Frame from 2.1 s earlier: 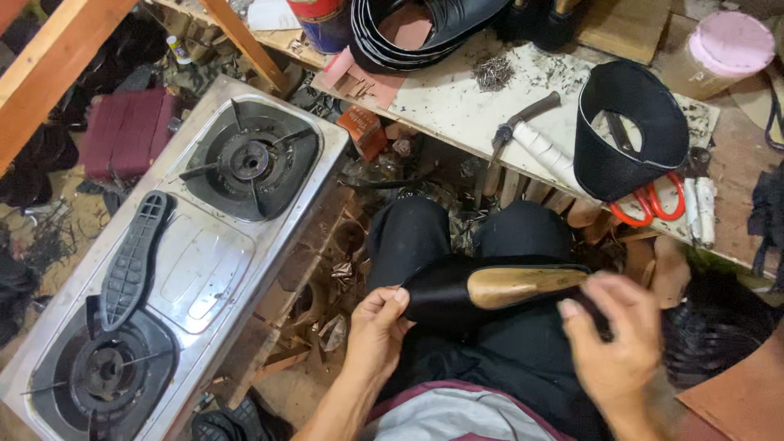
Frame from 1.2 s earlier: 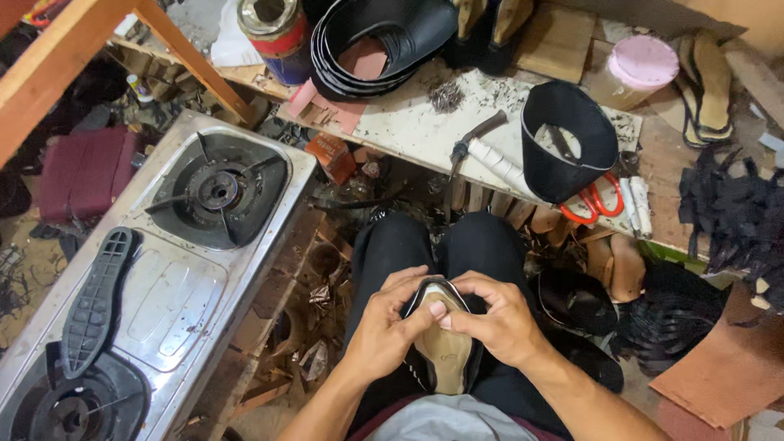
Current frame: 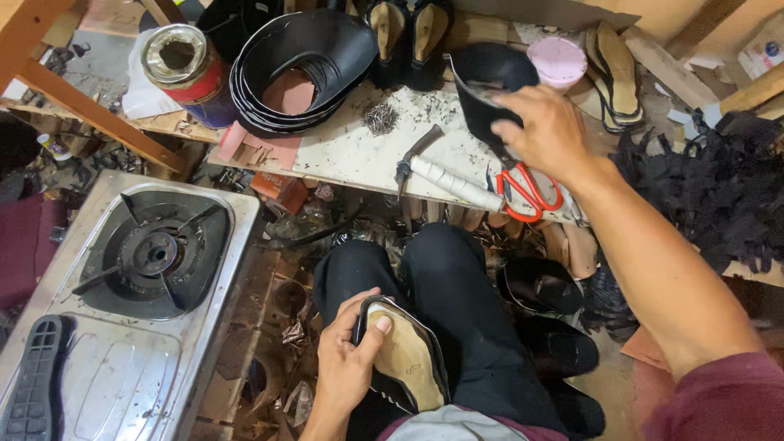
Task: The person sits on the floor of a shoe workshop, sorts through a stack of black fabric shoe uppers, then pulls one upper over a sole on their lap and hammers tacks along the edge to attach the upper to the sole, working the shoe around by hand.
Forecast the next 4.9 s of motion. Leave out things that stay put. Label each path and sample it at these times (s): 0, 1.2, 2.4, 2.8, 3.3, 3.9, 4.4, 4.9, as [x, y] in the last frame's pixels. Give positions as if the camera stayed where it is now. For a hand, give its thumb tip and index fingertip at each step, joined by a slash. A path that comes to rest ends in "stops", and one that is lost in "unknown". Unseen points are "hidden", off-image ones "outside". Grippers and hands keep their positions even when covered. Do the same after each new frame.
black shoe upper on wooden last: [402, 355] [442, 362] [431, 358] [429, 358] [428, 362] [420, 353] [380, 310] [420, 323]
white-handled lasting pliers: hidden [488, 354] [462, 345] [465, 355] [460, 348] [433, 340] [502, 419] [502, 419]
left hand: [382, 321]/[382, 306] [440, 336]/[437, 306] [430, 333]/[434, 297] [424, 318]/[432, 305] [413, 327]/[416, 296] [405, 327]/[400, 280] [342, 302]/[318, 256] [359, 312]/[371, 290]
right hand: [494, 128]/[500, 94] [501, 370]/[482, 372] [465, 352]/[477, 353] [466, 358]/[485, 361] [466, 352]/[477, 367] [457, 350]/[463, 342] [497, 339]/[484, 318] [446, 379]/[464, 302]

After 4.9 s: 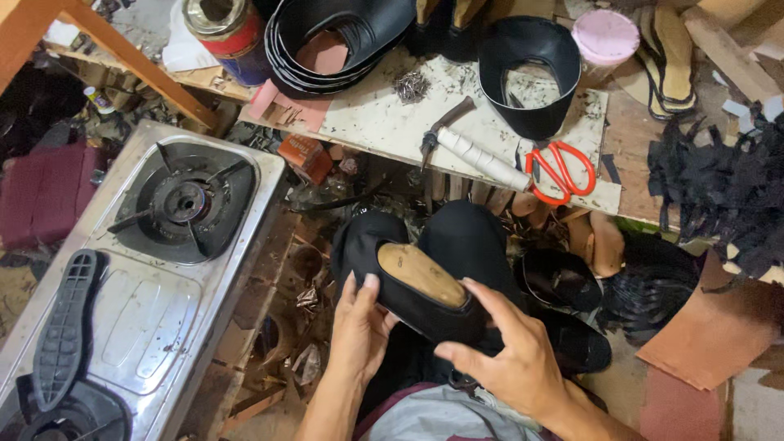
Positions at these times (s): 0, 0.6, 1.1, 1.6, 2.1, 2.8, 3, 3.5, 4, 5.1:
black shoe upper on wooden last: [425, 294] [428, 313] [430, 348] [447, 363] [447, 365] [426, 251] [431, 258] [430, 276] [422, 268] [427, 271]
white-handled lasting pliers: [480, 392] [480, 392] [480, 392] [480, 392] [480, 392] [485, 389] [492, 364] [513, 291] [484, 257] [498, 267]
left hand: [365, 275]/[380, 257] [388, 288]/[403, 271] [398, 336]/[408, 286] [403, 334]/[403, 335] [394, 328]/[429, 322] [453, 286]/[434, 248] [463, 289]/[453, 253] [464, 298]/[455, 267] [459, 289]/[449, 260] [466, 293]/[457, 266]
right hand: [445, 351]/[472, 278] [441, 380]/[452, 327] [484, 348]/[477, 299] [496, 334]/[500, 327] [491, 333]/[494, 329] [498, 419]/[504, 377] [502, 385]/[496, 358] [502, 306]/[492, 297] [478, 267]/[484, 268] [492, 283]/[501, 285]

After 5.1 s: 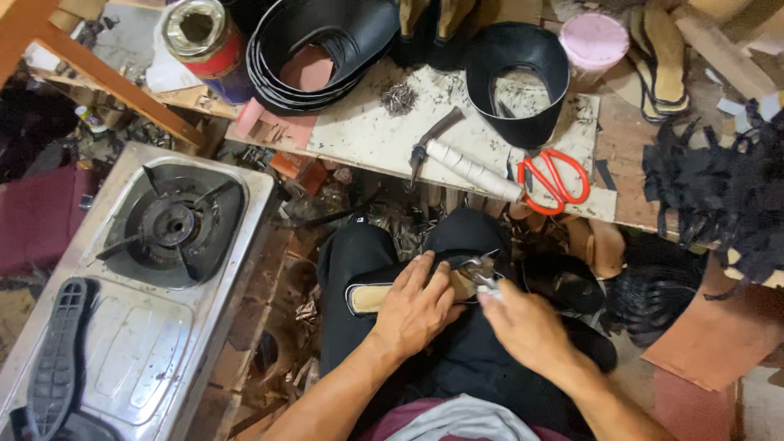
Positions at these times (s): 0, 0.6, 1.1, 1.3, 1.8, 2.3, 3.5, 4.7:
black shoe upper on wooden last: [419, 287] [411, 303] [417, 274] [416, 270] [421, 282] [405, 262] [414, 264] [404, 308]
white-handled lasting pliers: [489, 285] [577, 315] [432, 349] [411, 345] [427, 367] [402, 325] [408, 325] [430, 375]
left hand: [459, 309]/[449, 281] [485, 300]/[477, 261] [378, 315]/[366, 286] [377, 324]/[367, 297] [387, 346]/[382, 321] [367, 310]/[362, 284] [381, 319]/[371, 272] [345, 347]/[359, 301]
right hand: [486, 297]/[496, 298] [557, 324]/[564, 272] [430, 357]/[420, 348] [415, 357]/[405, 337] [430, 375]/[421, 339] [407, 329]/[405, 305] [416, 333]/[421, 328] [454, 373]/[418, 346]

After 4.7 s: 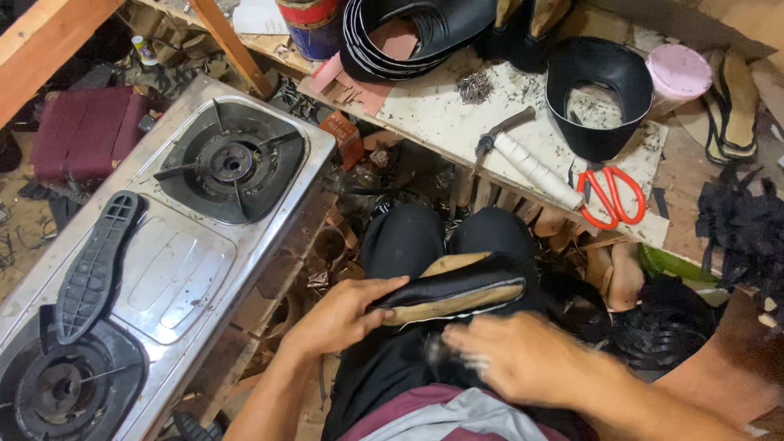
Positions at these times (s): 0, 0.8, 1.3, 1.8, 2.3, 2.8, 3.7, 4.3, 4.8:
black shoe upper on wooden last: [450, 292] [458, 296] [494, 321] [492, 319] [491, 321] [496, 325] [499, 324] [497, 329] [493, 331]
white-handled lasting pliers: [466, 359] [516, 249] [531, 289] [546, 315] [543, 300] [549, 292] [555, 302] [548, 307] [541, 318]
left hand: [385, 317]/[406, 276] [464, 284]/[445, 239] [507, 302]/[498, 246] [503, 288]/[498, 251] [510, 285]/[510, 249] [519, 292]/[510, 255] [515, 277]/[516, 258] [516, 281]/[513, 263] [514, 283]/[517, 268]
right hand: [487, 363]/[454, 331] [510, 245]/[503, 242] [556, 307]/[537, 274] [545, 324]/[533, 313] [573, 316]/[538, 267] [583, 312]/[545, 271] [567, 316]/[537, 269] [557, 326]/[539, 272] [548, 331]/[540, 277]

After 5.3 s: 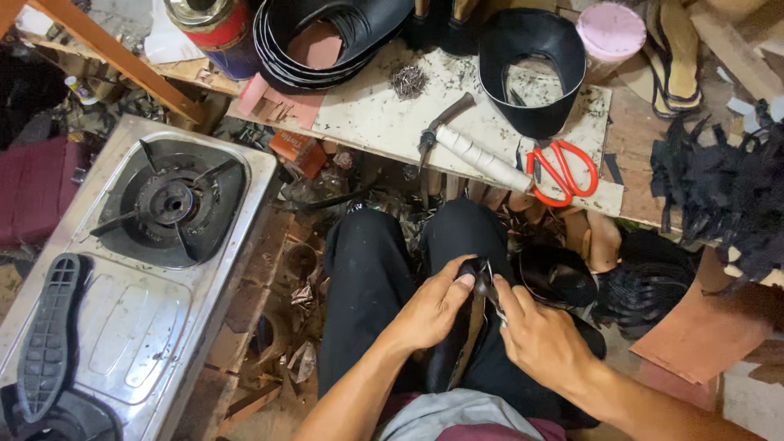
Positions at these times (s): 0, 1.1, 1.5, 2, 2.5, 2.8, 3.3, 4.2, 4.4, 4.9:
black shoe upper on wooden last: [456, 331] [458, 338] [443, 330] [427, 324] [438, 310] [436, 305] stops
white-handled lasting pliers: [500, 309] [500, 325] [486, 321] [486, 361] [484, 368] stops
hammer with white wrapped handle: [473, 154] [473, 154] [473, 154] [473, 154] [467, 146] [577, 278] [466, 259] [534, 322] [468, 277] [549, 307]
left hand: [467, 278]/[476, 262] [460, 301]/[469, 271] [452, 293]/[458, 263] [405, 273]/[427, 257] [410, 229]/[446, 236] [398, 224]/[443, 235] [395, 224]/[438, 232] [378, 222]/[440, 225] stops
right hand: [503, 328]/[497, 275] [498, 333]/[491, 304] [486, 334]/[479, 289] [470, 365]/[478, 317] [470, 159]/[470, 131] [501, 265]/[507, 242] [468, 293]/[474, 257] [471, 303]/[473, 283] [476, 310]/[477, 283] [482, 295]/[479, 280]

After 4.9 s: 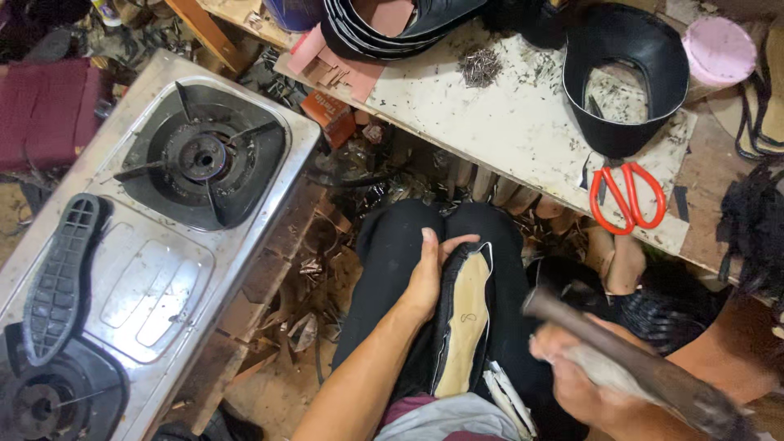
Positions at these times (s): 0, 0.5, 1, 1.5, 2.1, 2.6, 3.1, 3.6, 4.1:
black shoe upper on wooden last: [464, 321] [463, 323] [469, 344] [466, 344] [500, 374] [525, 389] [491, 360] [447, 338] [472, 370]
white-handled lasting pliers: [507, 397] [507, 397] [507, 397] [508, 396] [569, 408] [607, 421] [548, 387] [482, 349] [531, 382]
hammer with white wrapped handle: [612, 367] [521, 275] [552, 156] [569, 178] stops
left hand: [423, 228]/[480, 239] [432, 230]/[479, 236] [483, 277]/[470, 259] [473, 312]/[469, 259] [521, 371]/[513, 313] [534, 398]/[532, 340] [508, 361]/[497, 305] [437, 305]/[445, 262] [479, 362]/[474, 308]
right hand: [532, 333]/[531, 316] [516, 306]/[530, 284] [551, 185]/[562, 150] [507, 398]/[503, 364] [556, 433]/[529, 407] [613, 436]/[564, 382] [545, 386]/[544, 338] [494, 337]/[484, 291] [531, 398]/[508, 364]

